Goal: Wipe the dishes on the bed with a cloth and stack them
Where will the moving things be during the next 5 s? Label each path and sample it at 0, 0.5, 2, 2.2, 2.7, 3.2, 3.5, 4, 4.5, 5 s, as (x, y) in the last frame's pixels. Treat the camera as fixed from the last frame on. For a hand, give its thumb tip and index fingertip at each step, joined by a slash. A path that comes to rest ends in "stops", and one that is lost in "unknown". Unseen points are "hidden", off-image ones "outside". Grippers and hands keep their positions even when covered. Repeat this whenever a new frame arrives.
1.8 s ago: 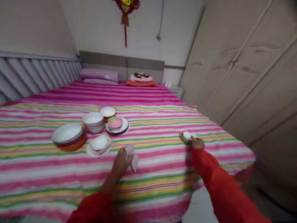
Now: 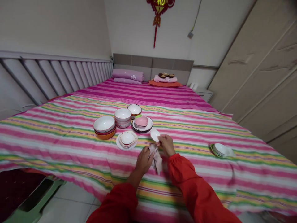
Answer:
pale pink cloth: (156, 158) (156, 160) (160, 163) (160, 163) (161, 164) (161, 163) (160, 163) (163, 152) (165, 152) (168, 147)
small round white dish: (155, 135) (160, 146) (162, 148) (161, 148) (163, 148) (161, 149) (161, 148) (169, 147) (170, 147) (169, 150)
left hand: (153, 152)/(155, 149) (154, 147)/(154, 148) (158, 148)/(158, 151) (157, 149)/(157, 151) (161, 149)/(160, 151) (157, 150)/(158, 150) (157, 151)/(157, 151) (160, 158)/(166, 151) (163, 157)/(169, 147) (164, 154)/(172, 145)
right hand: (157, 136)/(160, 137) (161, 148)/(162, 146) (164, 148)/(164, 148) (163, 148)/(163, 146) (164, 147)/(165, 149) (164, 148)/(164, 148) (164, 147)/(165, 146) (165, 149)/(166, 148) (166, 149)/(167, 150) (164, 150)/(164, 148)

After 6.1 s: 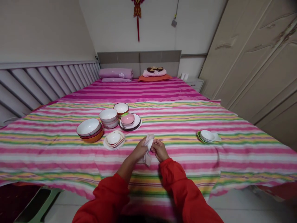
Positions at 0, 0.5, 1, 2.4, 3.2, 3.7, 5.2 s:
pale pink cloth: (147, 154) (147, 156) (147, 148) (147, 145) (146, 150) (145, 154) (137, 156)
small round white dish: (150, 144) (149, 142) (146, 142) (147, 144) (149, 143) (150, 144) (209, 133)
left hand: (149, 148)/(154, 138) (147, 149)/(145, 143) (145, 151)/(147, 140) (145, 149)/(150, 141) (146, 153)/(150, 142) (144, 152)/(151, 145) (133, 153)/(135, 146)
right hand: (151, 143)/(153, 143) (152, 140)/(153, 142) (149, 142)/(150, 141) (150, 141)/(149, 141) (151, 142)/(150, 142) (150, 142)/(150, 142) (213, 135)/(216, 137)

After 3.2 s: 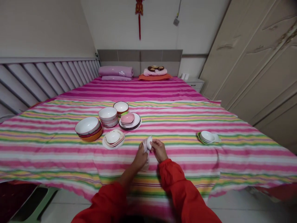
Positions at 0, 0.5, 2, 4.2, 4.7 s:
pale pink cloth: (145, 150) (145, 154) (136, 156) hidden (137, 159)
small round white dish: (149, 143) (150, 144) (210, 134) (208, 136) (208, 136)
small round white dish: (113, 136) (113, 136) (113, 136) (115, 131) (146, 142)
left hand: (146, 153)/(150, 142) (144, 152)/(150, 145) (133, 152)/(135, 146) unknown
right hand: (151, 142)/(150, 142) (150, 142)/(150, 142) (214, 136)/(217, 138) (122, 128)/(121, 128) (147, 142)/(148, 141)

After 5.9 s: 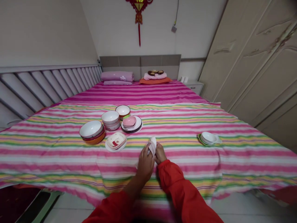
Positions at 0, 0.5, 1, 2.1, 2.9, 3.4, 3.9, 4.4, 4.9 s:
pale pink cloth: (151, 150) (147, 158) (143, 164) (143, 149) (141, 147) (143, 148) (143, 146) (140, 147) (140, 147)
small round white dish: (154, 142) (150, 144) (146, 146) (145, 146) stops
left hand: (153, 156)/(154, 147) (155, 146)/(152, 143) (145, 147)/(144, 149) (140, 156)/(147, 148) (136, 155)/(142, 146) (140, 156)/(147, 147) (139, 154)/(145, 143) (135, 156)/(142, 147) (135, 156)/(143, 147)
right hand: (150, 144)/(151, 143) (150, 142)/(152, 144) (148, 143)/(150, 145) (148, 143)/(146, 140) stops

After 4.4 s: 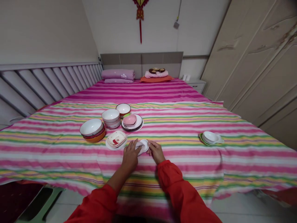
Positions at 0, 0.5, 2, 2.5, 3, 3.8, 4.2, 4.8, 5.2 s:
pale pink cloth: (141, 146) (141, 145) hidden (142, 147) (142, 147) (132, 140) (140, 161) (141, 146) (140, 162)
right hand: (148, 142)/(145, 140) (148, 142)/(145, 140) (147, 143)/(145, 141) (147, 143)/(145, 140) (148, 143)/(145, 141) (148, 144)/(148, 140) (149, 145)/(149, 140) (147, 143)/(149, 146) (148, 143)/(149, 144)

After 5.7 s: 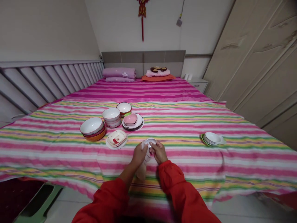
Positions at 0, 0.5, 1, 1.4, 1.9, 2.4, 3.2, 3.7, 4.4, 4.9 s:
pale pink cloth: (143, 162) (144, 149) (144, 150) (141, 161) (138, 160) (138, 161) (138, 162) (137, 164) (136, 166) (138, 153)
small round white dish: (150, 144) (149, 144) (149, 143) (148, 143) (161, 142) (215, 133) (211, 137) stops
square cream dish with red pattern: (117, 138) (117, 138) (117, 138) (117, 138) (117, 138) (117, 138) (117, 138) (116, 139) (124, 130) (153, 134)
right hand: (150, 142)/(150, 143) (149, 142)/(150, 144) (149, 142)/(151, 144) (150, 141)/(150, 143) (161, 142)/(162, 141) (217, 135)/(221, 132) (160, 132)/(163, 136) (122, 137)/(125, 137) (132, 131)/(133, 132) (158, 137)/(159, 131)

